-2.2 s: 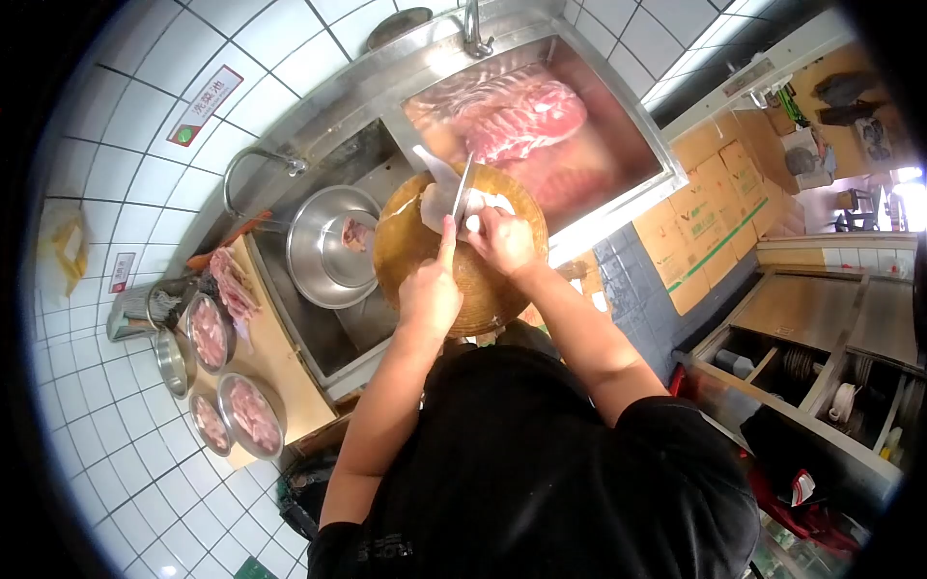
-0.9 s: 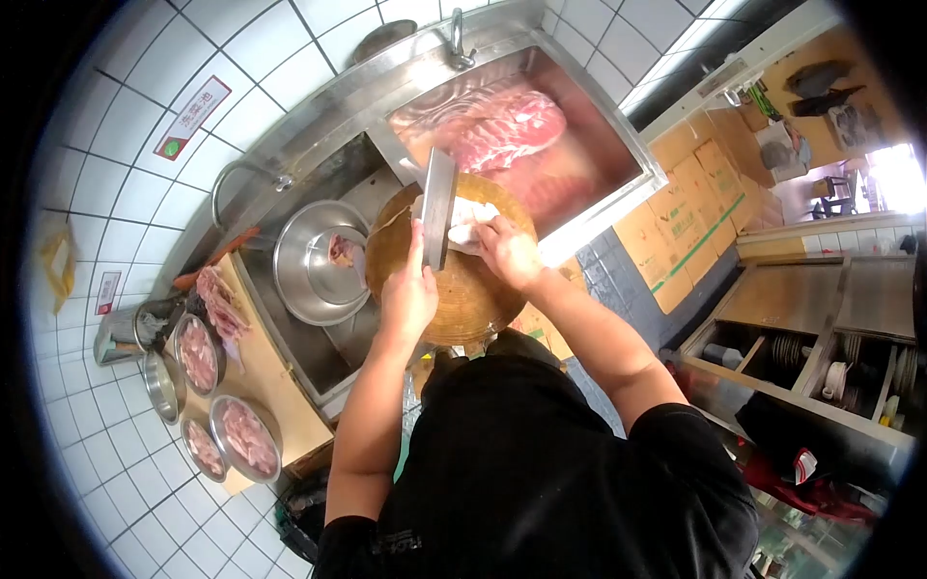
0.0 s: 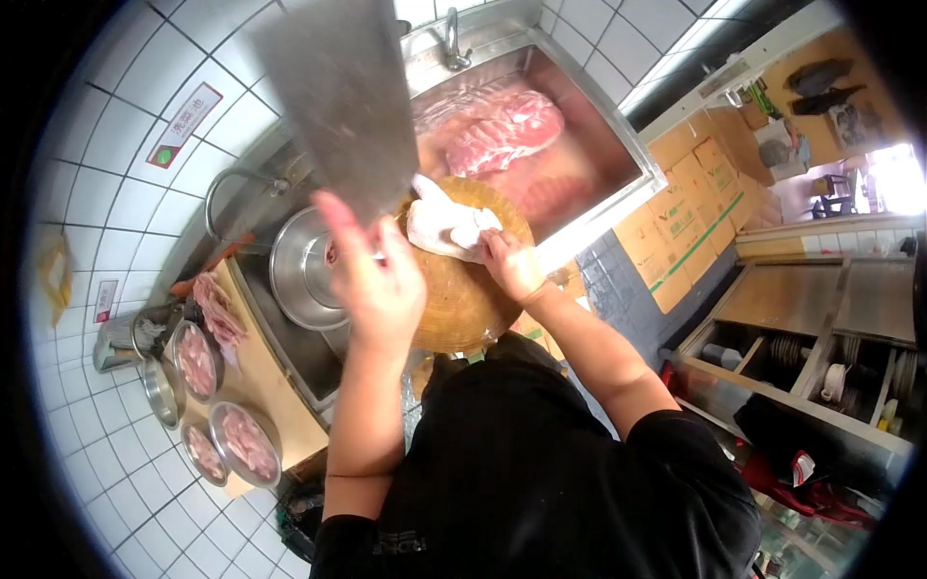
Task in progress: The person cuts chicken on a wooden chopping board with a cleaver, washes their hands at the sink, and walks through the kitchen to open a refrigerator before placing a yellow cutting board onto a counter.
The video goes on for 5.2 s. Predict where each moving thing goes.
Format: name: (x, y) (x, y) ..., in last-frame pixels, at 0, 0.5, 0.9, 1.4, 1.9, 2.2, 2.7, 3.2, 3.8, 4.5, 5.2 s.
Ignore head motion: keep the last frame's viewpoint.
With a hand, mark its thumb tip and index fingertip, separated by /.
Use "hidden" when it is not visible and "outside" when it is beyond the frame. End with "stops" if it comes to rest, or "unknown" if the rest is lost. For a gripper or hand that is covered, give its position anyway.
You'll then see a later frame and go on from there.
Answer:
steel cleaver: (342, 104) (441, 239) (348, 295) (283, 402) (279, 428) (273, 422) (280, 452) (272, 441) (291, 378) (406, 283) (430, 240)
raw chicken leg piece: (439, 223) (420, 214) (420, 214) (433, 214) (436, 207) (309, 235) (302, 261) stops
raw chicken wing piece: hidden (506, 217) (521, 247) (320, 284) stops
raw chicken leg piece: (222, 318) (222, 318) (222, 318) (222, 318) (222, 318) (222, 318) (223, 323) (238, 327) (400, 268) (450, 259) (431, 259)
left hand: (390, 221)/(328, 182) (429, 304)/(423, 247) (369, 363)/(332, 326) (318, 438)/(282, 429) (314, 462)/(280, 453) (306, 459)/(279, 450) (312, 482)/(290, 480) (304, 473)/(278, 472) (323, 423)/(291, 410) (412, 348)/(381, 303) (430, 325)/(417, 268)
right hand: (485, 247)/(484, 238) (531, 225)/(534, 222) (532, 243)/(524, 242) (424, 193)/(438, 183) (381, 206)/(390, 187) (274, 258)/(289, 239) (226, 327)/(231, 312) (238, 323)/(244, 314) (419, 234)/(432, 221) (469, 249)/(471, 236) (474, 240)/(486, 238)

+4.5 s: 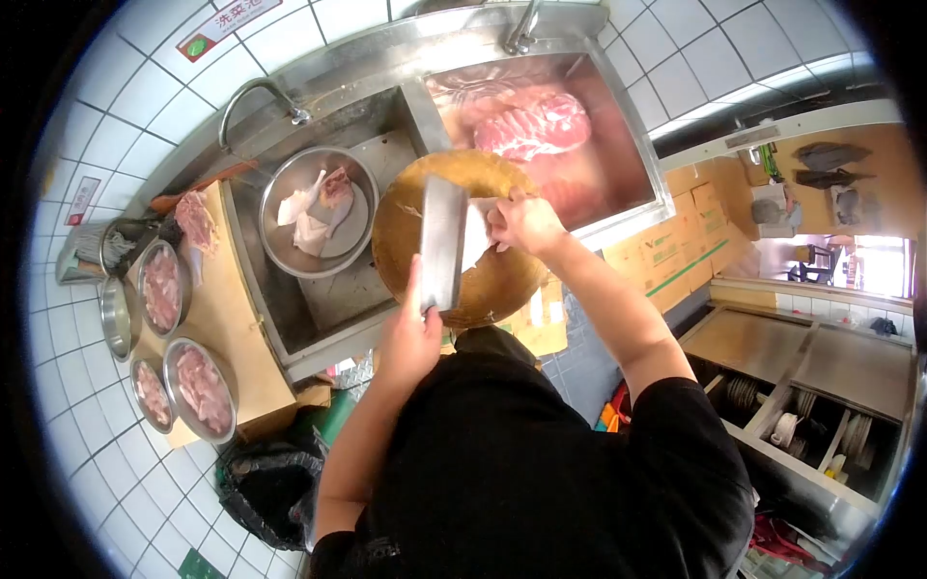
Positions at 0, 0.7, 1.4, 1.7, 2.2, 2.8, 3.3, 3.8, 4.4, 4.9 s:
steel cleaver: (443, 243) (477, 206) (488, 210) (493, 204) (498, 202) (476, 228) (266, 322) (238, 357) (232, 401) (234, 398)
raw chicken leg piece: (479, 232) (464, 226) (470, 230) (474, 229) (472, 231) (445, 236) (430, 248) (430, 211) (318, 221) (318, 221)
raw chicken wing piece: hidden hidden hidden hidden hidden (538, 234) (350, 188) (350, 188) hidden hidden
left hand: (432, 313)/(412, 258) (452, 292)/(458, 231) (475, 296)/(471, 235) (483, 289)/(477, 227) (484, 283)/(485, 222) (460, 292)/(453, 232) (298, 371)/(257, 348) (268, 403)/(238, 389) (261, 439)/(236, 434) (265, 436)/(235, 430)
right hand: (498, 226)/(502, 215) (508, 218)/(519, 220) (525, 226)/(525, 223) (526, 226)/(533, 215) (525, 232)/(535, 220) (567, 231)/(562, 226) (423, 243)/(409, 215) (357, 220)/(366, 206) (209, 221)/(218, 207) (218, 221)/(225, 219)

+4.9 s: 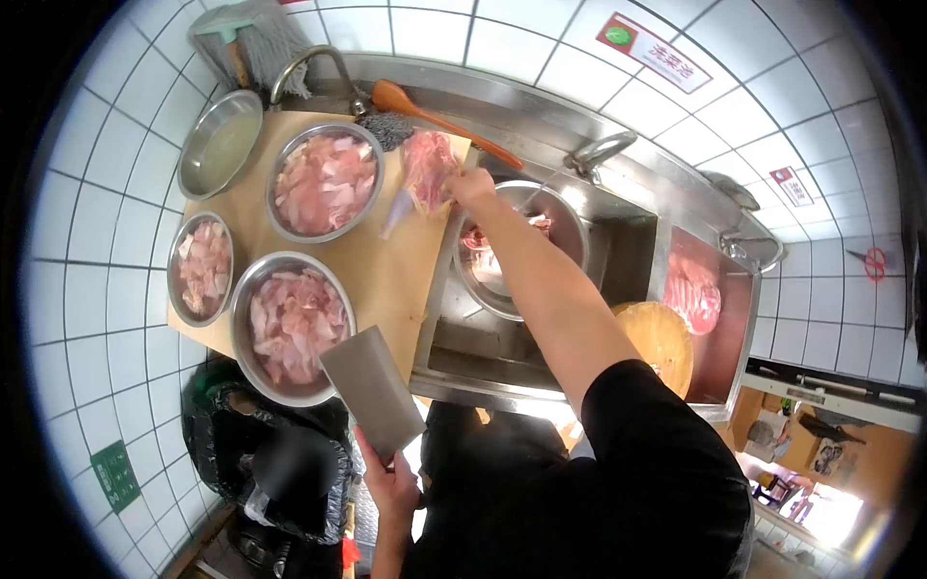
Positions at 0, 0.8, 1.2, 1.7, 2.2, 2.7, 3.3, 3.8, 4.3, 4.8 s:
steel cleaver: (372, 391) (507, 375) (599, 391) (677, 391) (697, 383) (696, 372) (676, 369) (539, 354) (442, 369) (491, 348)
raw chicken leg piece: (426, 172) (679, 370) (664, 374) (664, 376) (665, 374) (669, 376) (657, 361) (657, 361) (623, 329) (565, 276)
raw chicken wing piece: hidden hidden hidden hidden hidden hidden (680, 388) (605, 288) hidden hidden
left hand: (395, 454)/(351, 426) (499, 446)/(473, 406) (572, 450)/(573, 408) (636, 433)/(668, 401) (656, 428)/(688, 397) (654, 418)/(686, 384) (646, 401)/(665, 366) (533, 417)/(512, 378) (448, 433)/(417, 398) (474, 418)/(458, 374)
right hand: (450, 182)/(455, 187) (694, 358)/(678, 355) (685, 372)/(692, 348) (693, 383)/(692, 385) (693, 384)/(697, 377) (702, 380)/(702, 376) (733, 404)/(726, 403) (678, 371)/(690, 345) (630, 350)/(637, 332) (665, 371)/(690, 353)

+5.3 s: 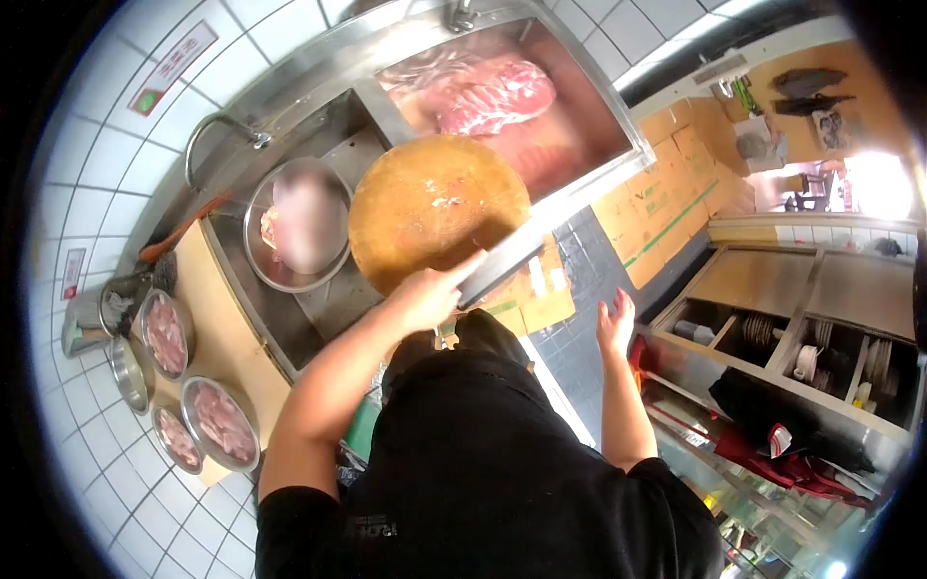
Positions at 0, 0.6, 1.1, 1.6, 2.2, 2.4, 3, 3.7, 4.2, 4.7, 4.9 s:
steel cleaver: (501, 258) (484, 187) (366, 128) (332, 129) (376, 165) (388, 144) (452, 198) (459, 189) stops
left hand: (454, 292)/(474, 246) (453, 239)/(464, 185) (356, 180)/(355, 131) (330, 198)/(331, 151) (361, 220)/(364, 173) (370, 214)/(384, 164) (437, 264)/(436, 238) (362, 244)/(364, 243) (618, 316)/(612, 318) (543, 235)/(534, 236) (527, 197)/(513, 195)
right hand: (602, 303)/(620, 289) (632, 323)/(646, 313) (642, 307)/(655, 296) (539, 274)/(534, 274) (509, 277)/(496, 277) (532, 254)/(519, 257) (662, 288)/(611, 259) (640, 349)/(630, 353) (683, 314)/(655, 309) (612, 251)/(591, 254) (582, 224)/(561, 226)

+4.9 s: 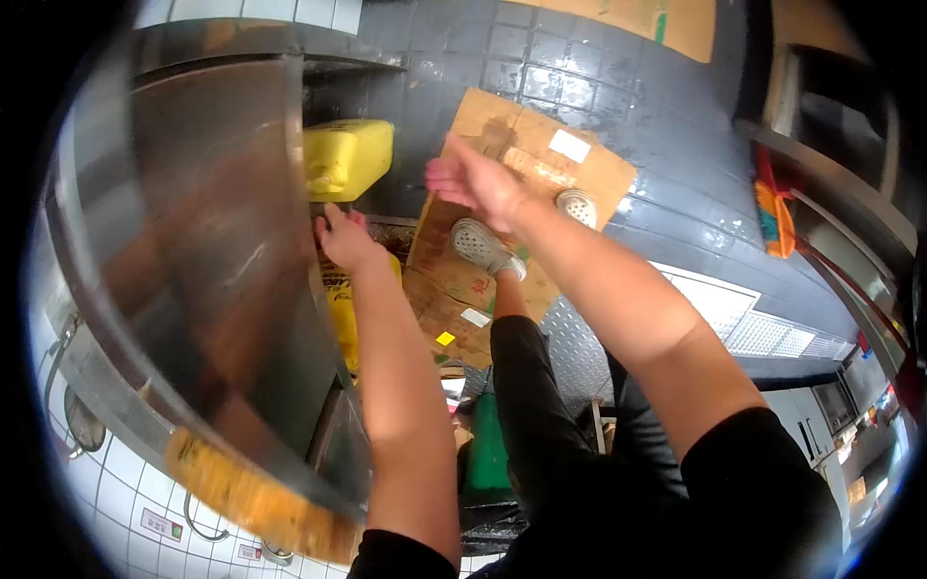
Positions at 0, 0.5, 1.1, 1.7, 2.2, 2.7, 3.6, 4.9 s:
steel mixing bowl: (267, 458) (267, 458) (267, 458) (267, 458) (267, 458) (267, 458) (267, 458) (284, 471)
left hand: (328, 207)/(323, 214) (311, 182)/(311, 181) (317, 200)/(329, 196) unknown
right hand: (451, 133)/(429, 166) (363, 142)/(347, 169) (391, 150)/(375, 172) unknown

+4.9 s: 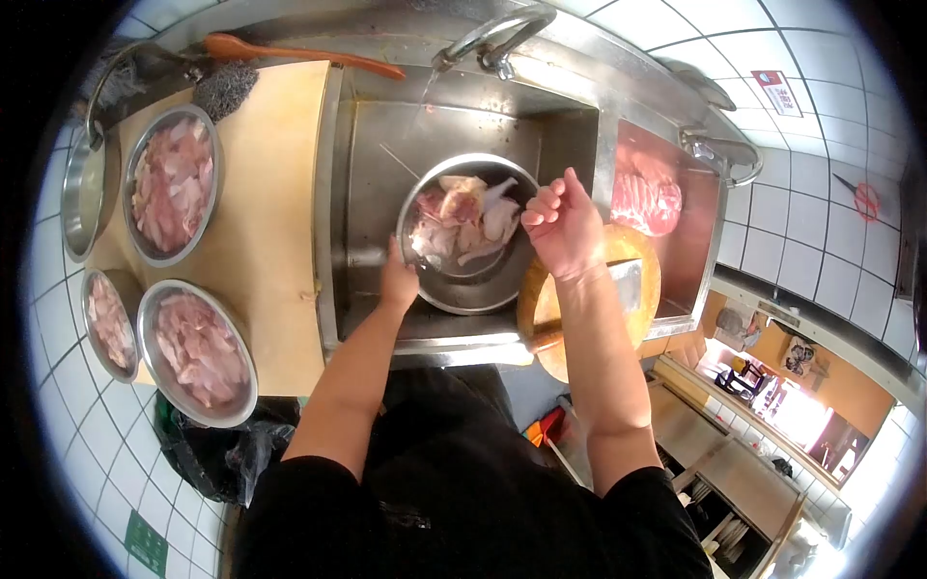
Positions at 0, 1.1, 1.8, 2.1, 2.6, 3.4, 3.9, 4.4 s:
left hand: (409, 266)/(389, 236) (389, 111)/(403, 134) (367, 93)/(382, 77) (377, 73)/(385, 69) (427, 63)/(435, 82) (426, 68)/(445, 73) (422, 59)/(433, 80) (431, 58)/(421, 43)
right hand: (572, 172)/(563, 192) (373, 123)/(363, 140) (391, 86)/(382, 94) (407, 77)/(390, 85) (409, 80)/(395, 87) (514, 73)/(493, 70) (513, 76)/(493, 72) (425, 66)/(393, 66)

